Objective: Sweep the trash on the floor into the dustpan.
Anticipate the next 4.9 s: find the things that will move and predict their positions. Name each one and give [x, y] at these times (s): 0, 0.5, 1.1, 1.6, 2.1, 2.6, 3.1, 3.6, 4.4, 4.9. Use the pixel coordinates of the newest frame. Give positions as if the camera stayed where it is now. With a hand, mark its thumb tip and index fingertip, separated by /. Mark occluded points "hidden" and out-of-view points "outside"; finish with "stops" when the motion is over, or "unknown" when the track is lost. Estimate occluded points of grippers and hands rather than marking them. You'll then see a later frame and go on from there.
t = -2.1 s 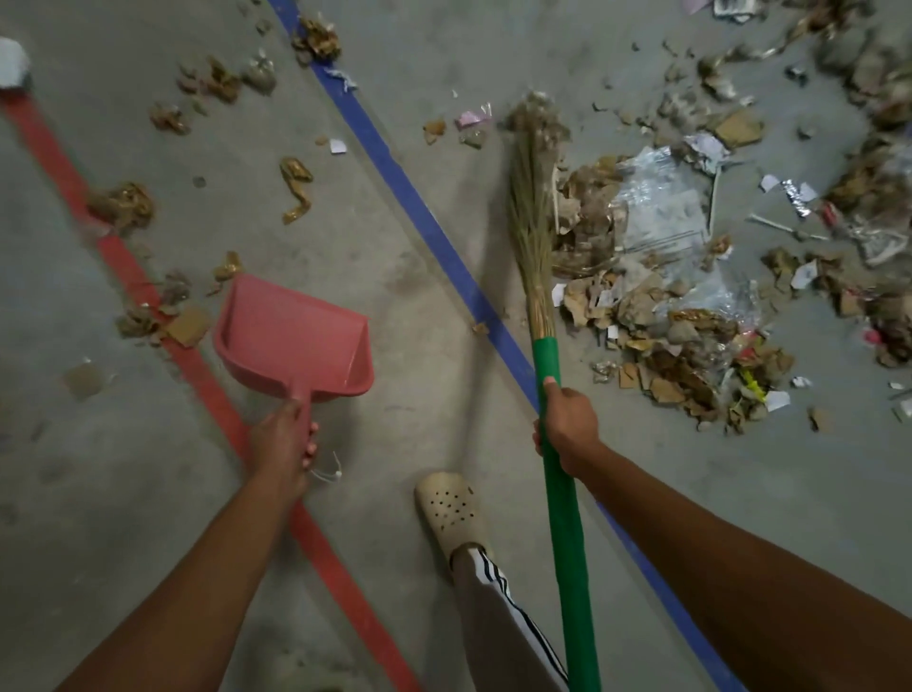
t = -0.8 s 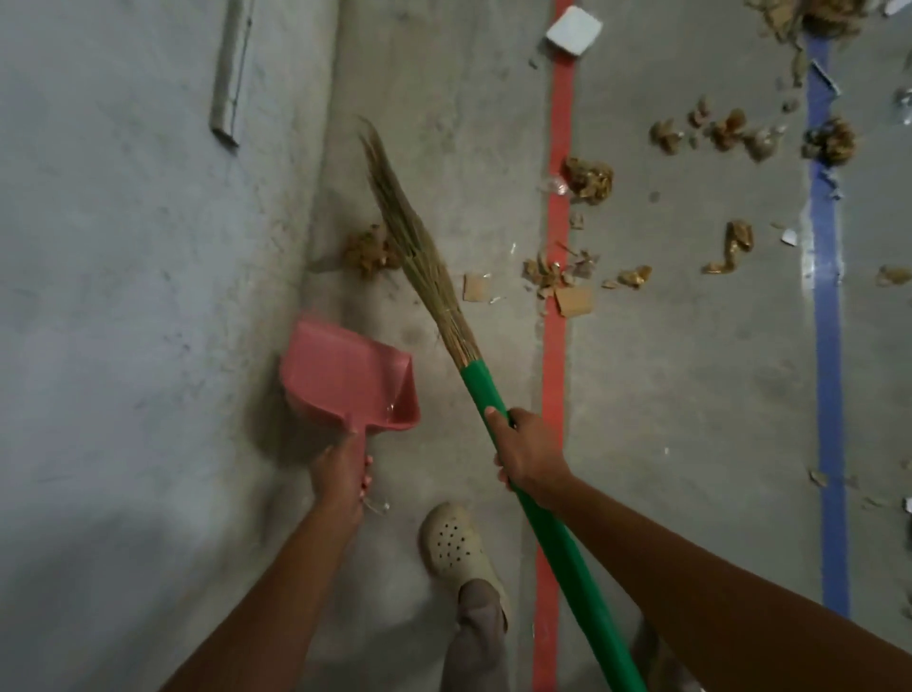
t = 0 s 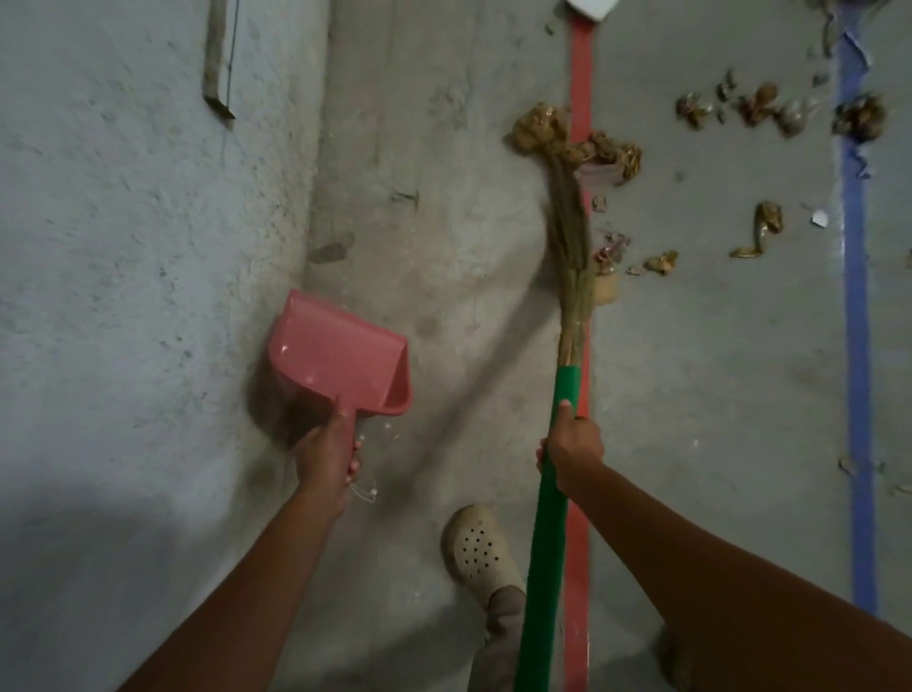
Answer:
pink plastic dustpan: [341, 357] [438, 335] [627, 294] [756, 283] [823, 289] [796, 255] [662, 135] [529, 56] [586, 27] [663, 19]
grass broom with green handle: [567, 385] [587, 422] [865, 383] [878, 454] outside outside [851, 279] [702, 131] [701, 150] [846, 168]
crumpled brown tape ball: [539, 131] [578, 108] [578, 108] [578, 108] [578, 108] [578, 108] [578, 108] [578, 108] [616, 92] [894, 198]
crumpled brown tape wad: [613, 155] [708, 130] [708, 130] [708, 130] [708, 130] [708, 130] [708, 130] [708, 130] [708, 130] outside
left hand: [348, 392]/[355, 433] [435, 373]/[438, 412] [609, 342]/[614, 371] [721, 335]/[733, 356] [794, 333]/[794, 360] [773, 300]/[762, 332] [641, 190]/[626, 228] [515, 121]/[515, 145] [575, 64]/[571, 97] [631, 66]/[626, 74]
right hand: [564, 403]/[550, 429] [598, 436]/[600, 468] [867, 398]/[844, 428] [885, 468]/[874, 500] outside outside [859, 303]/[836, 345] [701, 153]/[697, 195] [703, 160]/[707, 189] [835, 176]/[800, 200]

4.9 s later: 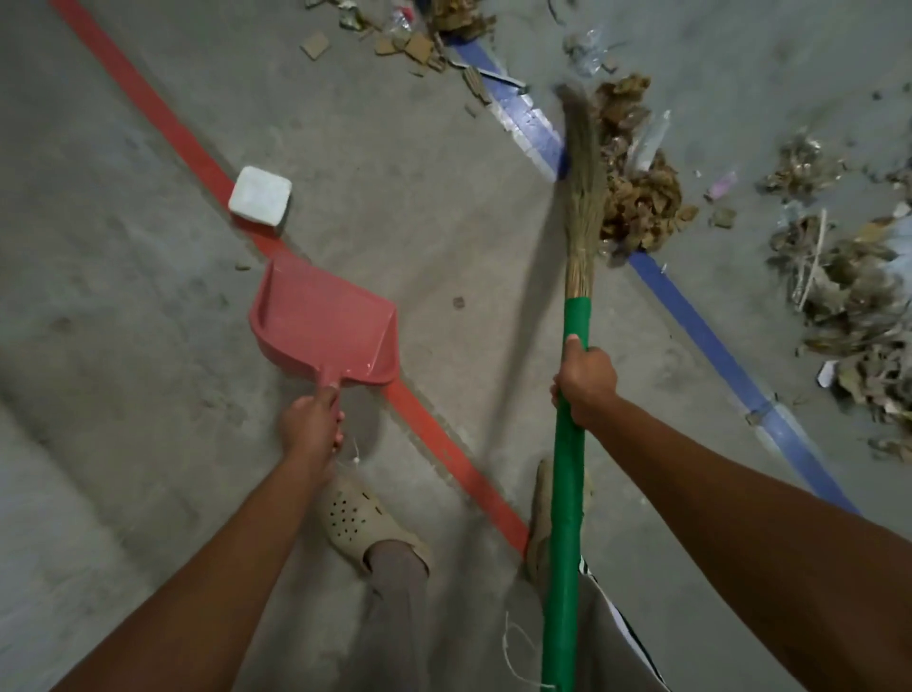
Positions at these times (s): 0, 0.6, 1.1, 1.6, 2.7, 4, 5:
pink plastic dustpan: [326, 325] [328, 389] [405, 326] [398, 296] [43, 381] [286, 134] [153, 42]
grass broom with green handle: [577, 318] [512, 440] [647, 363] [611, 343] [271, 370] [515, 236] [323, 121]
white foam block: [259, 195] [259, 195] [259, 195] [259, 195] [259, 195] [516, 48] [543, 9]
left hand: [335, 384]/[337, 404] [345, 435]/[350, 465] [411, 368]/[414, 399] [406, 348]/[410, 383] [52, 444]/[80, 456] [270, 198]/[278, 215] [150, 96]/[157, 118]
right hand: [575, 336]/[565, 364] [524, 459]/[538, 487] [651, 382]/[654, 413] [615, 365]/[615, 400] [270, 383]/[303, 396] [516, 248]/[514, 289] [323, 128]/[345, 157]

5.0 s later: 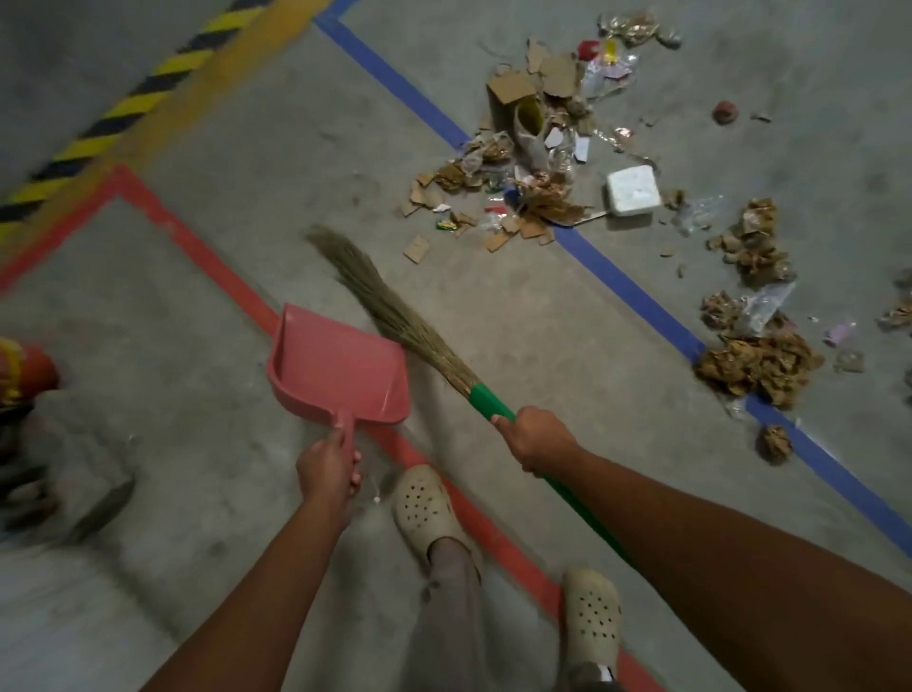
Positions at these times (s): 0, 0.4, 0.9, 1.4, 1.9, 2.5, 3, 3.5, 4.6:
pink plastic dustpan: [341, 370] [290, 310] [348, 218] [416, 202] [547, 168] [599, 109] [445, 34] [384, 12] [552, 53]
grass broom with green handle: [492, 404] [526, 327] [616, 277] [579, 295] [766, 274] [785, 210] [570, 136] [531, 163] [634, 250]
white foam block: [633, 190] [633, 190] [633, 190] [633, 190] [762, 134] [871, 143] stops
paper cup: [532, 128] [529, 115] [554, 110] [559, 111] [559, 111] [559, 111] [564, 109] [568, 106] [725, 156]
square cardboard piece: [510, 88] [511, 85] [517, 87] [518, 89] [518, 89] [518, 89] [518, 89] [546, 92] [722, 65]
left hand: [342, 419]/[353, 443] [289, 359]/[296, 381] [335, 271]/[340, 295] [401, 257]/[406, 275] [528, 207]/[530, 228] [569, 152]/[569, 171] [421, 72]/[413, 97] [362, 46]/[357, 66] [519, 85]/[506, 105]
right hand: [495, 414]/[518, 437] [527, 336]/[524, 368] [614, 291]/[589, 326] [584, 308]/[585, 342] [763, 273]/[732, 321] [786, 220]/[753, 259] [568, 147]/[557, 186] [527, 164]/[513, 204] [635, 253]/[616, 288]

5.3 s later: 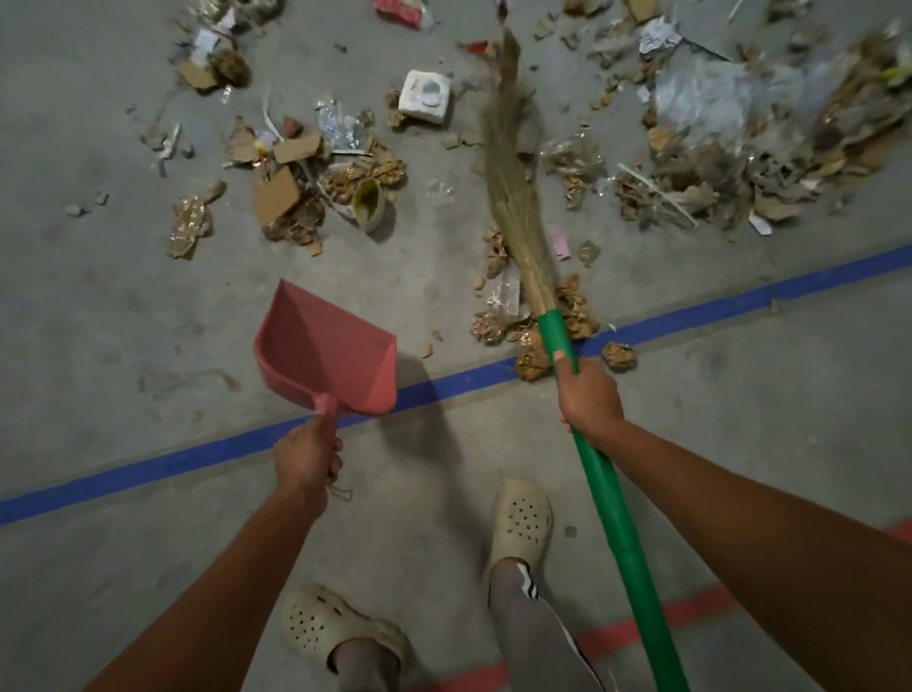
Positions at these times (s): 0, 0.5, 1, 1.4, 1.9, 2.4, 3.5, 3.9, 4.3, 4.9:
pink plastic dustpan: [326, 352] [360, 399] [406, 344] [395, 355] [351, 393] [385, 325] [530, 265] [484, 187] [435, 129] [469, 98]
grass broom with green handle: [554, 332] [542, 454] [645, 333] [594, 393] [621, 522] [630, 462] [644, 461] [590, 298] [561, 195] [675, 286]
crumpled brown tape ball: [534, 357] [534, 357] [534, 357] [534, 357] [588, 320] hidden hidden hidden hidden hidden
left hand: [329, 391]/[340, 426] [363, 429]/[366, 462] [403, 382]/[406, 413] [383, 399]/[386, 430] [337, 431]/[336, 466] [354, 372]/[351, 407] [497, 294]/[485, 327] [454, 217]/[446, 244] [409, 158]/[406, 191] [449, 129]/[445, 159]
right hand: [557, 346]/[560, 378] [547, 463]/[567, 485] [648, 345]/[637, 383] [595, 413]/[588, 445] [619, 532]/[616, 579] [622, 481]/[592, 513] [609, 461]/[604, 463] [567, 317]/[567, 327] [539, 228]/[553, 239] [633, 282]/[624, 305]

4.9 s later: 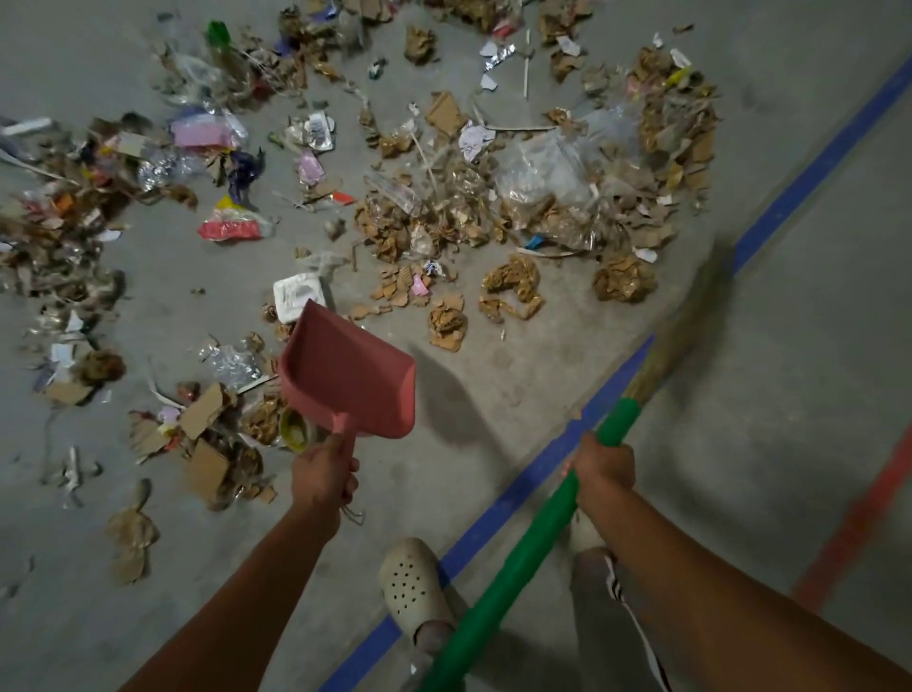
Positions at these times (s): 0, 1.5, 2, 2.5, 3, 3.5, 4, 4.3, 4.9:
pink plastic dustpan: [348, 375] [425, 410] [388, 448] [353, 396] [409, 306] [475, 262] [486, 243] [486, 232] [493, 263]
grass broom with green handle: [617, 419] [626, 574] [502, 488] [565, 447] [655, 388] [677, 332] [590, 281] [615, 263] [613, 334]
clear plastic bag: [543, 171] [543, 171] [543, 171] [543, 171] [543, 171] [543, 171] [514, 96] stops
left hand: [344, 417]/[355, 441] [408, 449]/[404, 479] [386, 493]/[379, 531] [351, 443]/[349, 475] [407, 346]/[404, 386] [476, 305]/[472, 329] [491, 283]/[489, 308] [491, 278]/[488, 300] [492, 308]/[491, 331]
right hand: [579, 434]/[582, 453] [593, 590]/[590, 608] [502, 533]/[518, 521] [545, 495]/[553, 499] [626, 421]/[628, 434] [654, 350]/[657, 365] [596, 307]/[601, 304] [630, 298]/[634, 287] [614, 360]/[622, 362]

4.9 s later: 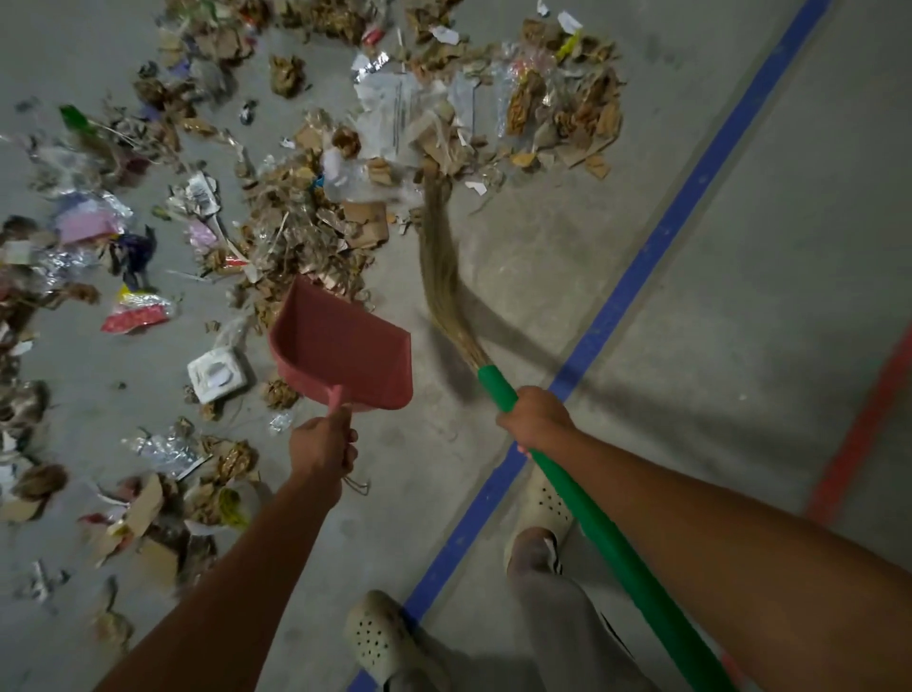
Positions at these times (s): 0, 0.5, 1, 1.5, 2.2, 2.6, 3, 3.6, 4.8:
pink plastic dustpan: [341, 350] [325, 337] [452, 223] [476, 167] [374, 177] [382, 147] [472, 140] [473, 221] [389, 183]
grass broom with green handle: [497, 385] [524, 334] [684, 258] [709, 218] [504, 165] [536, 135] [649, 118] [676, 236] [548, 159]
clear plastic bag: [389, 114] [389, 114] [389, 114] [389, 114] [327, 125] [289, 136] stops
left hand: [348, 396]/[349, 424] [333, 375]/[341, 415] [455, 271]/[457, 306] [480, 203]/[479, 236] [388, 221]/[395, 237] [400, 185]/[409, 209] [488, 181]/[497, 214] [485, 263]/[493, 284] [413, 229]/[420, 246]
right hand: [498, 416]/[513, 411] [524, 378]/[538, 376] [663, 297]/[675, 307] [690, 241]/[695, 257] [513, 186]/[522, 186] [552, 158]/[559, 150] [663, 150]/[671, 151] [668, 262]/[679, 271] [568, 188]/[581, 186]

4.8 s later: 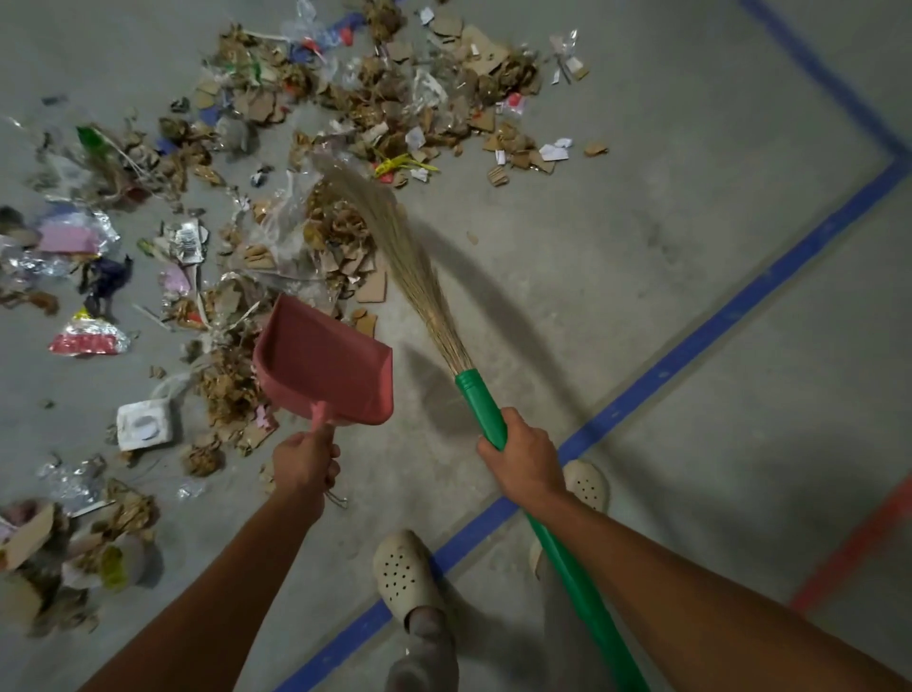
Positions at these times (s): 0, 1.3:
pink plastic dustpan: [323, 367] [415, 170]
grass broom with green handle: [476, 392] [547, 213]
left hand: [332, 418]/[333, 436] [422, 214]/[425, 225]
right hand: [482, 433]/[499, 427] [554, 243]/[556, 240]

